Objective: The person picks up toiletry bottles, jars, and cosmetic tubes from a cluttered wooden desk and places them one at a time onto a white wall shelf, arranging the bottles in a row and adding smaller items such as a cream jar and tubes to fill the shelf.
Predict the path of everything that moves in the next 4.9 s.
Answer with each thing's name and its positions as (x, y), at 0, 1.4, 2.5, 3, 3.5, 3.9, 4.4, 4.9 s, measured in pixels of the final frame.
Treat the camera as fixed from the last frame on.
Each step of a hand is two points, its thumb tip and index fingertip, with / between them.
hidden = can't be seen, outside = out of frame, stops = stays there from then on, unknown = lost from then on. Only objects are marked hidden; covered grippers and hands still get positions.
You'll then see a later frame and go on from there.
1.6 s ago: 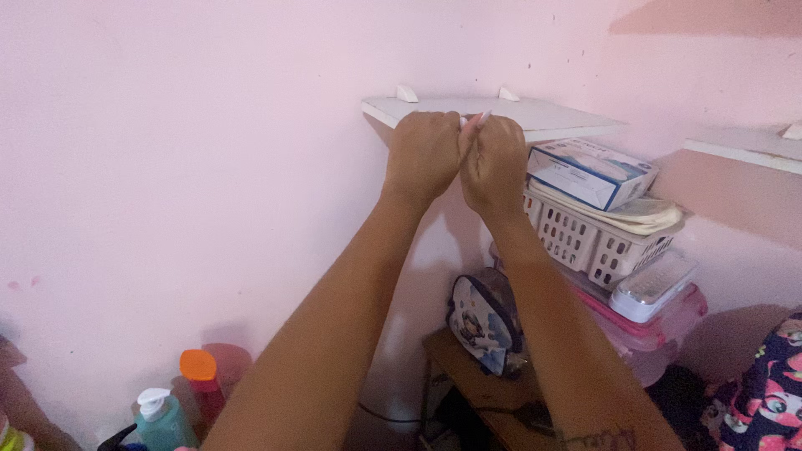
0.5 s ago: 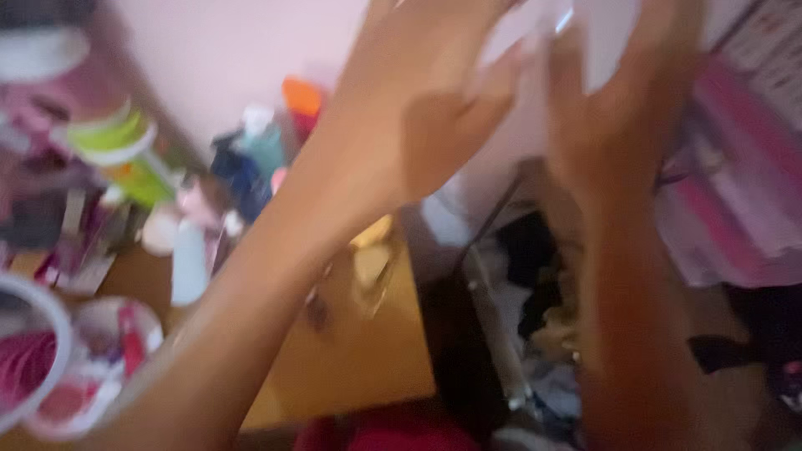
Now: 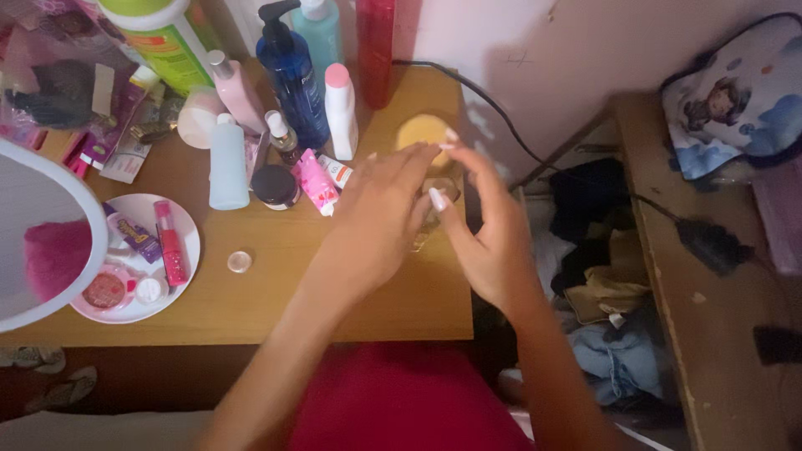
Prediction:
red Elseve shampoo bottle: (375, 48) (382, 23) outside hidden hidden hidden hidden hidden
left hand: (430, 199)/(432, 145) outside outside unknown
right hand: (438, 197)/(452, 147) (388, 32)/outside outside unknown

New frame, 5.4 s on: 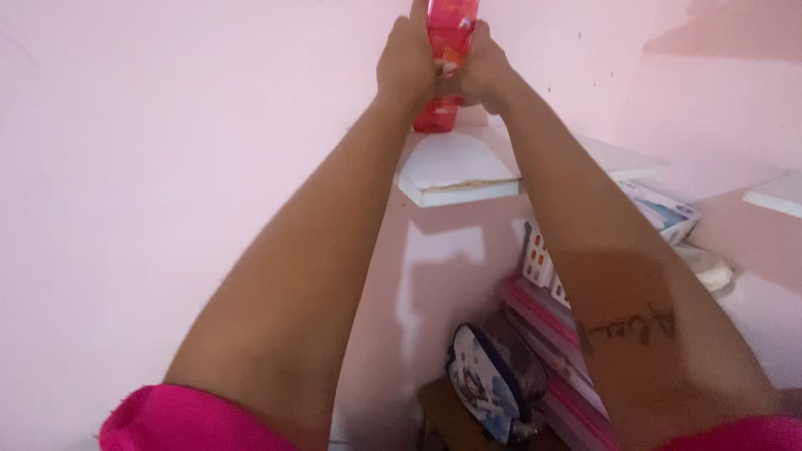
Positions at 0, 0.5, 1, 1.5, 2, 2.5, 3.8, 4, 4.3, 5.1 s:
clear perfume bottle with gold cap: outside outside outside outside outside outside outside (330, 432) (506, 175) (502, 78)
left hand: (438, 62)/(423, 2) (428, 58)/outside (429, 92)/(406, 16) (331, 189)/(323, 111) outside/(178, 439) outside outside outside/(302, 327) (547, 96)/(519, 38) (536, 31)/outside
right hand: (432, 90)/(463, 36) (425, 96)/(465, 39) (425, 109)/(465, 40) (424, 146)/(468, 64) outside/(261, 422) outside outside outside/(359, 417) (483, 219)/(502, 112) (492, 104)/(503, 59)

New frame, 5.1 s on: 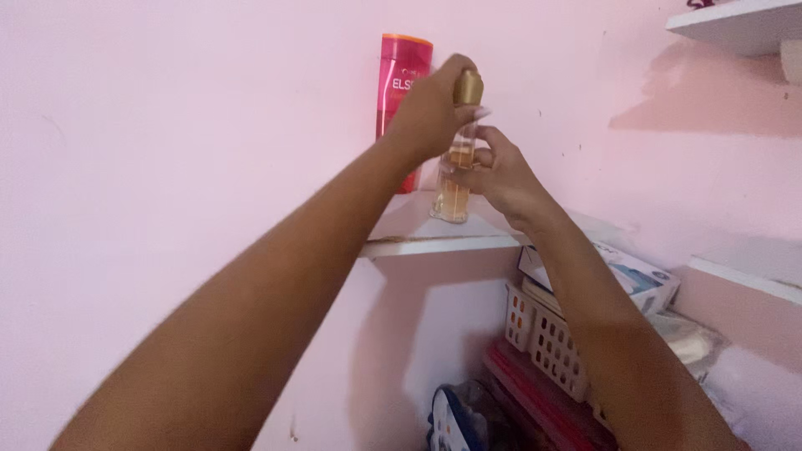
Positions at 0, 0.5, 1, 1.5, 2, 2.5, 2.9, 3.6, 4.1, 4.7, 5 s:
clear perfume bottle with gold cap: (459, 148) (450, 143) (439, 139) (444, 137) (440, 136) (458, 123) stops
dark red perfume bottle with silver cap: outside outside outside outside outside outside outside outside outside outside (389, 293)
left hand: (486, 110)/(472, 75) (405, 106)/(379, 54) (386, 132)/(370, 87) (383, 138)/(373, 99) (381, 137)/(370, 95) (169, 260)/(132, 218) outside outside outside outside/(221, 409) (397, 278)/(361, 223)
right hand: (449, 170)/(462, 132) (440, 170)/(455, 136) (423, 166)/(449, 134) (433, 179)/(437, 146) (428, 178)/(442, 146) (387, 203)/(399, 191) outside outside outside outside/(322, 402) (413, 310)/(443, 243)

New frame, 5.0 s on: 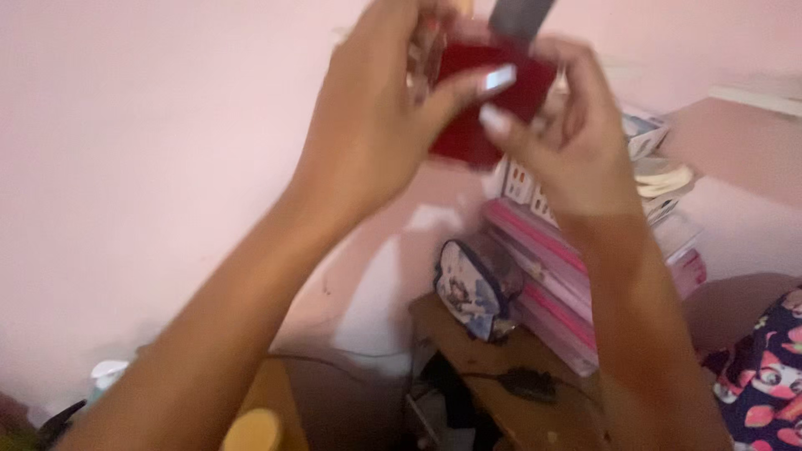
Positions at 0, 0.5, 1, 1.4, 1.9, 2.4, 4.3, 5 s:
dark red perfume bottle with silver cap: (486, 94) outside (486, 2) (496, 3) (499, 0) outside hidden hidden
left hand: (487, 83)/(451, 22) outside outside outside (473, 5)/outside (469, 23)/(466, 14) (82, 274)/(90, 257) outside
right hand: (493, 122)/(523, 50) outside (476, 25)/outside (476, 26)/outside (486, 27)/outside (467, 21)/outside unknown

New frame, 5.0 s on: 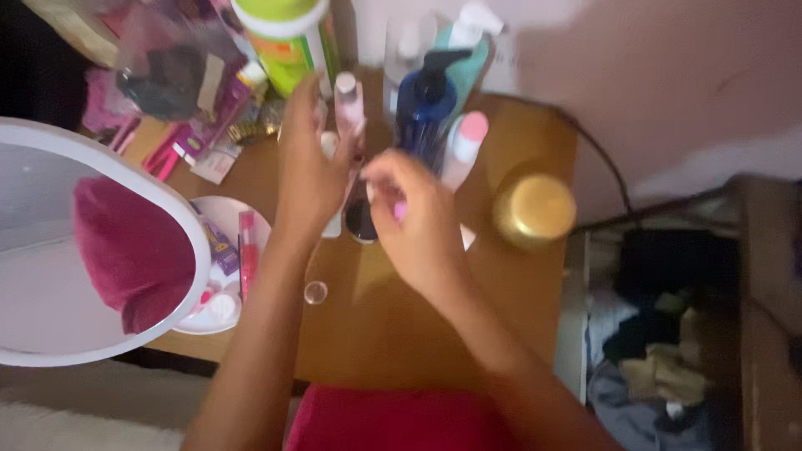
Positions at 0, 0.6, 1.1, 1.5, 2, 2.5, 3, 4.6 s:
pale pink bottle with silver cap: (350, 110) (329, 92) outside hidden hidden hidden hidden hidden
left hand: (355, 135)/(321, 79) (357, 117)/(319, 51) unknown
right hand: (373, 197)/(370, 176) (339, 158)/(379, 87) (618, 102)/outside unknown

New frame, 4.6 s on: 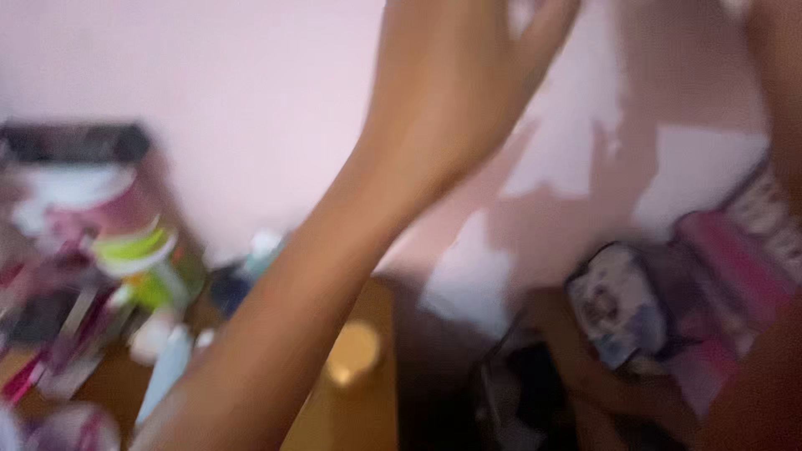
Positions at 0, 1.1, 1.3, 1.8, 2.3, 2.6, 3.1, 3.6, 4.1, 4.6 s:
round gold cream jar: (352, 353) (365, 354) (368, 357) (540, 340) outside outside outside outside outside outside
left hand: (501, 65)/(486, 35) (374, 389)/(362, 322) (376, 391)/(364, 327) (543, 403)/(529, 301) outside outside outside outside outside outside
right hand: (608, 117)/(676, 59) (349, 387)/(382, 323) (357, 386)/(387, 324) (521, 391)/(573, 299) outside outside outside outside outside outside

